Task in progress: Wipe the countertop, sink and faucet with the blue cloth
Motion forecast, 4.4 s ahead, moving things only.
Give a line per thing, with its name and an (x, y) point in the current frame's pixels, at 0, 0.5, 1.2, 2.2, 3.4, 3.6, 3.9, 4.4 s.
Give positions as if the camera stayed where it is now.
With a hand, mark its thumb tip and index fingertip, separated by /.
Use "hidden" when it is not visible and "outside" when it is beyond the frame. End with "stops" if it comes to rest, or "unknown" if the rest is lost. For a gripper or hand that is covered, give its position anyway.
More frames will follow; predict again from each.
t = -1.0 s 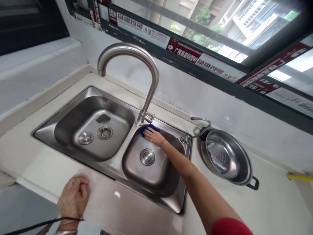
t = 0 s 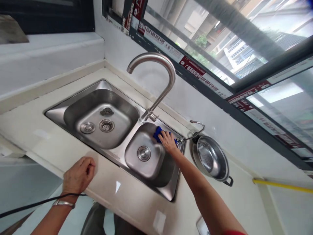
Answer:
blue cloth: (160, 134) (165, 130) (150, 127) (167, 168) (157, 155) (153, 168) (156, 179) (167, 148)
right hand: (161, 139)/(158, 136) (169, 137)/(166, 130) (150, 128)/(154, 123) (165, 163)/(165, 159) (160, 166)/(157, 156) (157, 178)/(155, 171) (161, 178)/(156, 176) (170, 153)/(166, 152)

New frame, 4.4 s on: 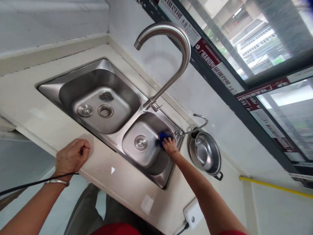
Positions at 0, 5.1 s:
blue cloth: (164, 138) (135, 151)
right hand: (166, 144)/(162, 143) (136, 145)/(135, 144)

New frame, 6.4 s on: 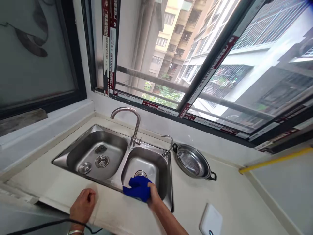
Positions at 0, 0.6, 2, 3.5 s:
blue cloth: hidden (186, 199) (151, 159) (144, 156)

